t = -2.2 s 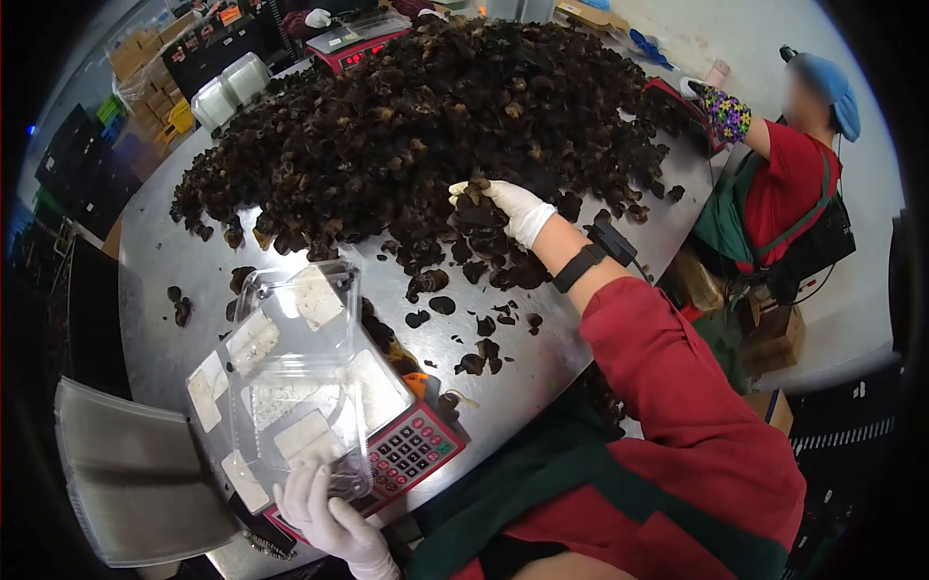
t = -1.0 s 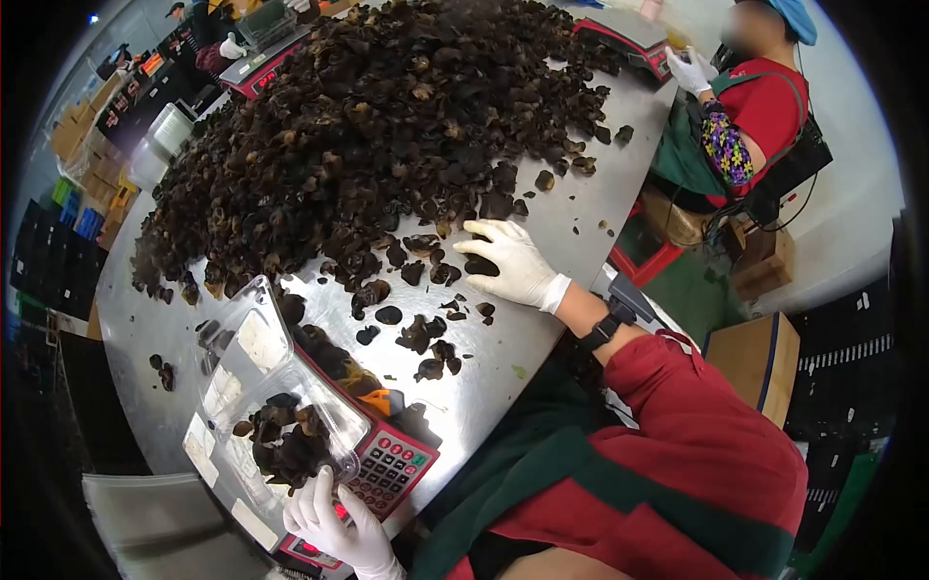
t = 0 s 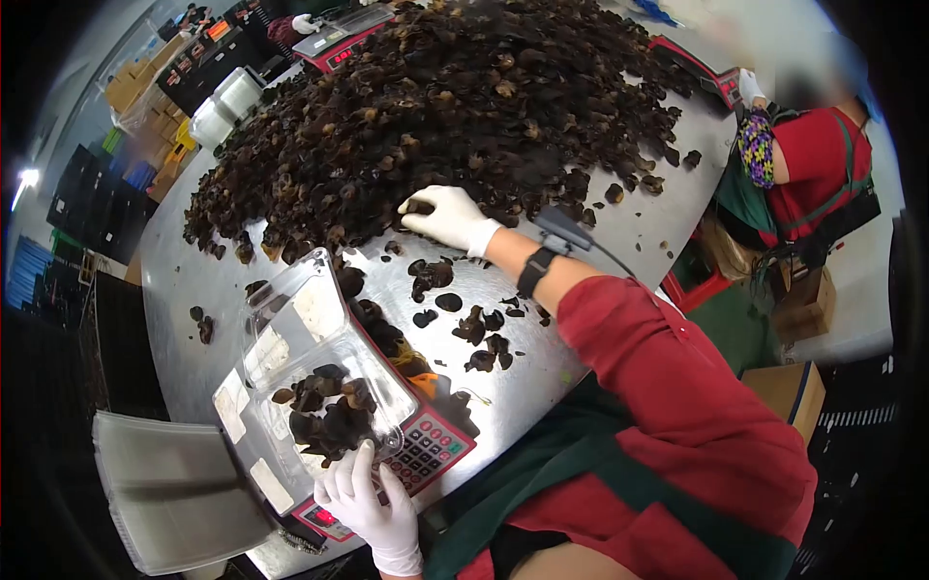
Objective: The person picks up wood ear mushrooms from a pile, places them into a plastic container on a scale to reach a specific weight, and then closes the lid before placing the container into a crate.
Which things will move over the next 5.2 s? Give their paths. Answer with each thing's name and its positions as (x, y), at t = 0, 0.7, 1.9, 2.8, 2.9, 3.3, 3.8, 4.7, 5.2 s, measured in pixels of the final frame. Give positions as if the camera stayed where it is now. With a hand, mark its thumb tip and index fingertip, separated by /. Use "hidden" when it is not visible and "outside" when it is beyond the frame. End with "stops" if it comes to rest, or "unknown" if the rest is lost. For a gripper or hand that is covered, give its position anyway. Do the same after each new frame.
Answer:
clear plastic clamshell container: (319, 362) (300, 373) (294, 372) (303, 354) (297, 355) (301, 339) (329, 342) (307, 371) (300, 373)
handful of wood ear mushrooms: (418, 212) (399, 252) (306, 397) hidden hidden hidden hidden hidden hidden
small wood ear mushroom scrap: hidden hidden hidden hidden (276, 416) (325, 427) hidden hidden hidden
handful of wood ear mushrooms: hidden hidden hidden hidden hidden hidden hidden (566, 217) (527, 223)
left hand: (381, 472)/(365, 448) (340, 487)/(329, 467) (317, 458)/(281, 428) (310, 396)/(297, 394) (296, 408)/(282, 403) (322, 441)/(305, 422) (343, 411)/(320, 382) (280, 414)/(273, 407) (269, 418)/(262, 415)
right hand: (406, 222)/(403, 213) (363, 224)/(348, 234) (312, 380)/(292, 377) (331, 378)/(316, 376) (329, 379)/(315, 377) (342, 427)/(314, 411) (630, 288)/(615, 260) (564, 203)/(553, 193) (515, 198)/(507, 203)

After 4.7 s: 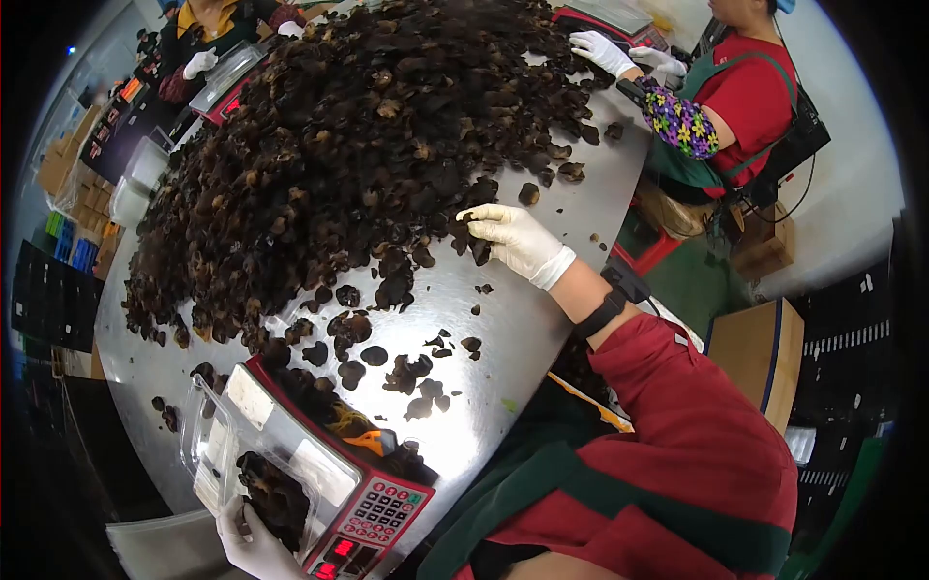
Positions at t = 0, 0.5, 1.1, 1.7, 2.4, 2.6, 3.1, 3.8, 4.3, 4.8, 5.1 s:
handful of wood ear mushrooms: (473, 241) (430, 260) (432, 277) (211, 487) hidden hidden hidden hidden hidden hidden hidden
handful of wood ear mushrooms: hidden hidden hidden hidden hidden hidden (338, 265) (385, 251) (372, 328) (410, 445) (391, 450)
left hand: (246, 504)/(238, 500) (238, 510)/(232, 509) (240, 551)/(213, 540) outside (279, 535)/(243, 515) (285, 535)/(248, 516) (274, 559)/(238, 544) (269, 564)/(240, 557) (325, 517)/(310, 499) (409, 462)/(404, 454) (422, 475)/(412, 470)
right hand: (468, 226)/(455, 217) (410, 237)/(405, 243) (399, 246)/(417, 278) (215, 496)/(215, 484) (284, 365)/(267, 339) (283, 281)/(252, 253) (314, 258)/(325, 248) (380, 221)/(364, 235) (376, 333)/(353, 336) (420, 431)/(396, 439) (420, 448)/(394, 453)

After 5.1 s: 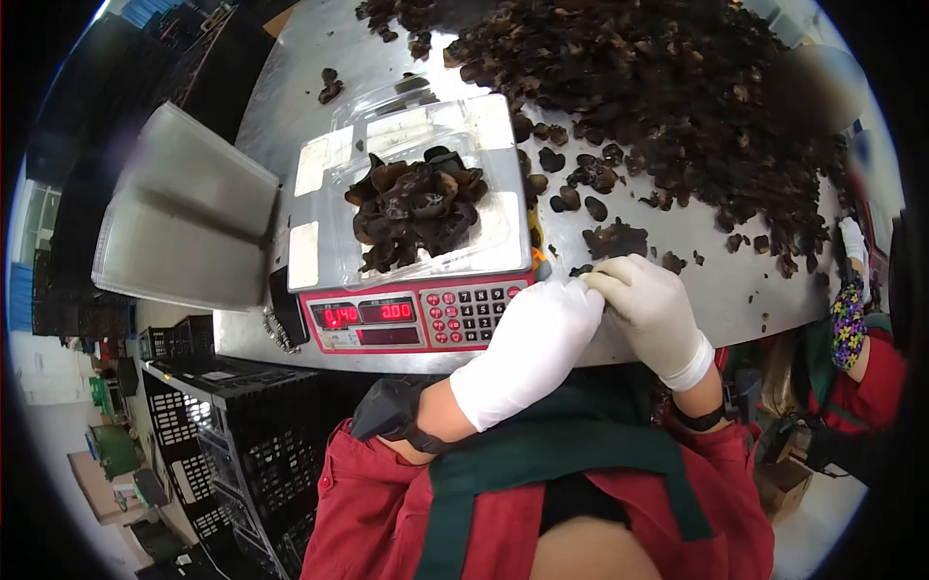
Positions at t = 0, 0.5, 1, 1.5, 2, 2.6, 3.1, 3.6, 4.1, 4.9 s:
handful of wood ear mushrooms: (586, 275) (586, 273) (551, 292) (505, 175) (427, 166) hidden hidden hidden hidden hidden
dark wood ear mushroom piece: hidden hidden hidden hidden (337, 240) (391, 263) (478, 340) (505, 318) (612, 277) (705, 237)
left hand: (578, 320)/(582, 307) (547, 299)/(541, 297) (531, 309)/(530, 302) (392, 242)/(385, 220) (346, 251)/(343, 216) (411, 276)/(397, 214) (485, 362)/(514, 291) (504, 338)/(530, 254) (533, 383)/(579, 297) (407, 247)/(396, 198)
right hand: (609, 297)/(592, 279) (589, 281)/(561, 264) (558, 287)/(530, 276) (493, 165)/(463, 157) (416, 128)/(392, 144) (440, 281)/(423, 261) (514, 363)/(523, 346) (547, 336)/(543, 320) (547, 376)/(558, 365) (707, 229)/(693, 215)

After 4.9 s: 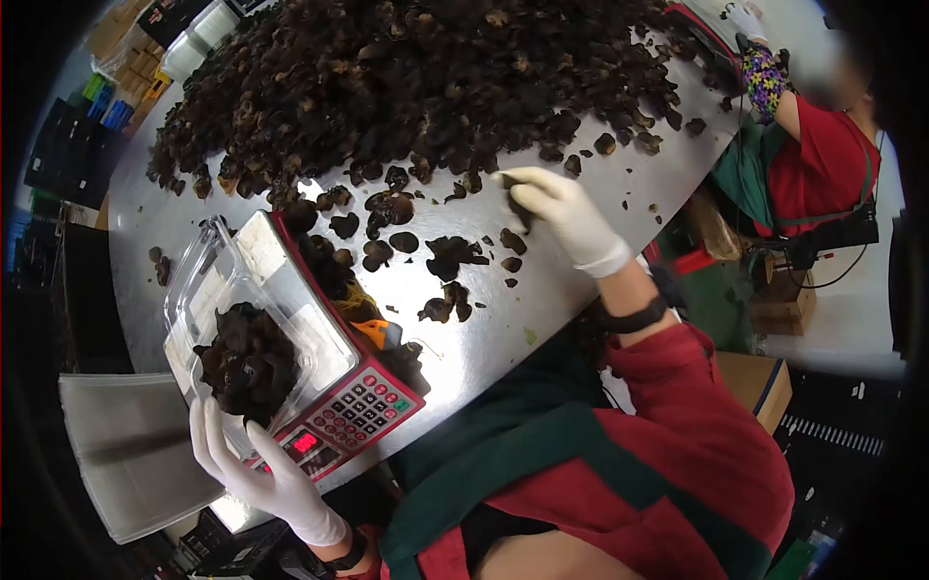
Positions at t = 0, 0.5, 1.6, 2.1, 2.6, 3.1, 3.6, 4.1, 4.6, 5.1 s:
dark wood ear mushroom piece: (520, 200) (609, 266) hidden hidden hidden hidden hidden hidden hidden hidden
ragged wood ear mushroom piece: (454, 255) (465, 254) (535, 320) hidden hidden hidden hidden hidden hidden hidden
handful of wood ear mushrooms: hidden hidden hidden hidden hidden (526, 107) (533, 136) (621, 214) (583, 226) (478, 295)
left hand: (246, 424)/(212, 397) (459, 281)/(452, 235) (522, 341)/(516, 316) (503, 382)/(509, 361) (494, 380)/(506, 364) (489, 371)/(502, 360) (489, 372)/(503, 362) (491, 376)/(506, 365) (489, 375)/(504, 365) (476, 381)/(475, 347)
right hand: (514, 192)/(494, 186) (614, 231)/(577, 269) (563, 311)/(549, 296) (584, 283)/(581, 281) (531, 271)/(534, 267) (531, 116)/(522, 89) (545, 128)/(529, 116) (628, 186)/(605, 189) (590, 189)/(558, 185) (482, 263)/(443, 272)

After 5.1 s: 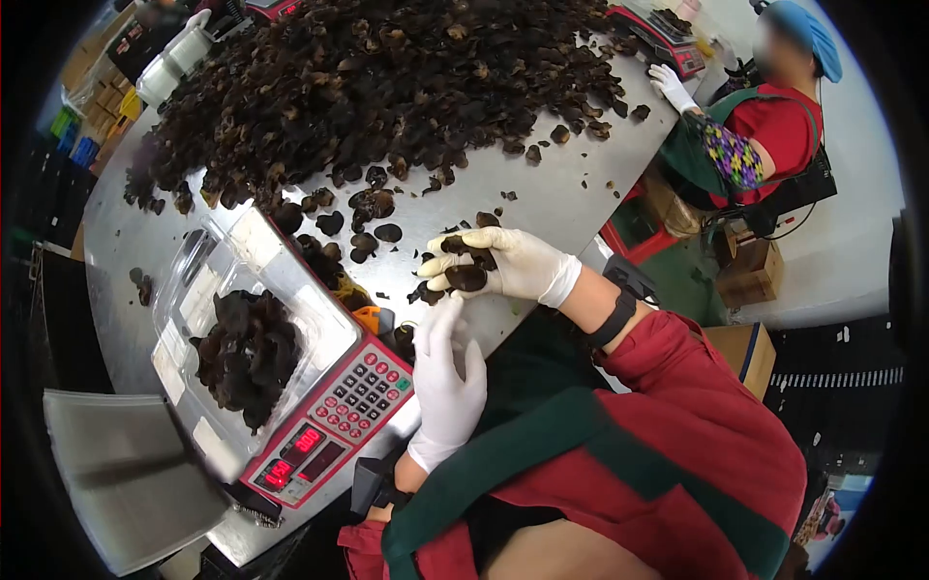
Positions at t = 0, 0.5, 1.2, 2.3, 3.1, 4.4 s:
handful of wood ear mushrooms: (466, 264) (525, 280) (432, 126) hidden hidden hidden
small bunch of wood ear mushrooms: hidden (512, 317) (466, 348) (484, 342) (475, 349) (478, 372)
left hand: (474, 344)/(470, 306) (507, 316)/(505, 308) (458, 344)/(463, 326) (490, 333)/(498, 324) (488, 344)/(498, 335) (488, 368)/(500, 352)
right hand: (467, 232)/(431, 248) (536, 274)/(511, 281) (441, 134)/(424, 115) (439, 199)/(415, 171) (480, 191)/(462, 158) (447, 153)/(432, 146)

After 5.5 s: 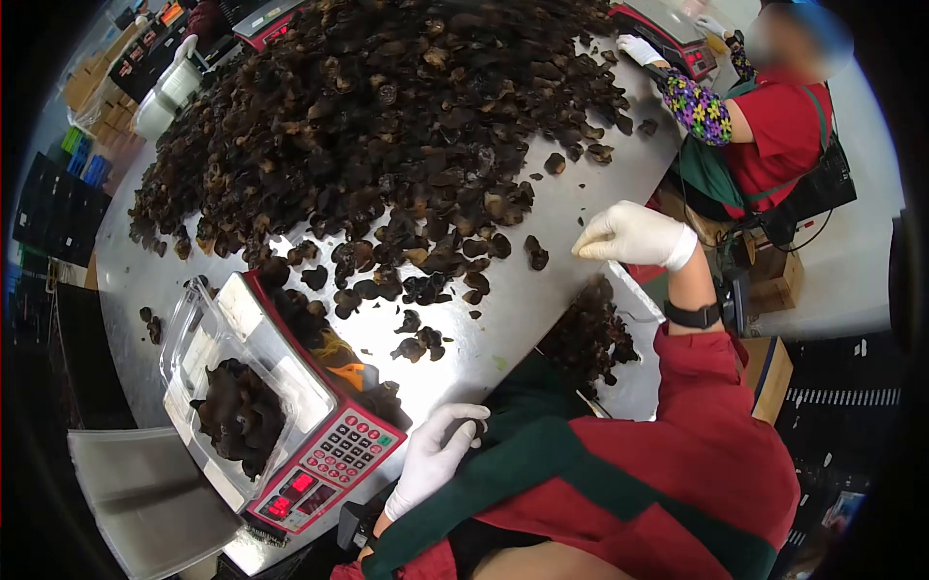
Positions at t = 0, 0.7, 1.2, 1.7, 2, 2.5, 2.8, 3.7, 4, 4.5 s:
small bunch of wood ear mushrooms: (464, 431) (465, 419) hidden hidden hidden (448, 266) (400, 297) (395, 338) (435, 376) (258, 504)
dark wood ear mushroom piece: hidden (480, 286) (480, 286) (482, 280) (566, 268) hidden hidden hidden hidden hidden
dark wood ear mushroom piece: hidden hidden hidden hidden hidden (518, 198) (517, 182) (534, 245) (489, 248) (480, 271)
left hand: (471, 428)/(485, 414) (470, 416)/(485, 405) (478, 301)/(483, 279) (478, 304)/(482, 291) (465, 305)/(466, 291) (454, 265)/(455, 247) (405, 279)/(406, 274) (413, 322)/(399, 299) (454, 372)/(452, 359) (271, 483)/(264, 482)
right hand: (580, 255)/(576, 252) (492, 230)/(478, 233) (609, 274)/(617, 279) (494, 281)/(483, 259) (555, 278)/(550, 270) (532, 214)/(523, 197) (507, 185)/(502, 175) (528, 253)/(515, 233) (499, 255)/(489, 241) (476, 271)/(472, 259)

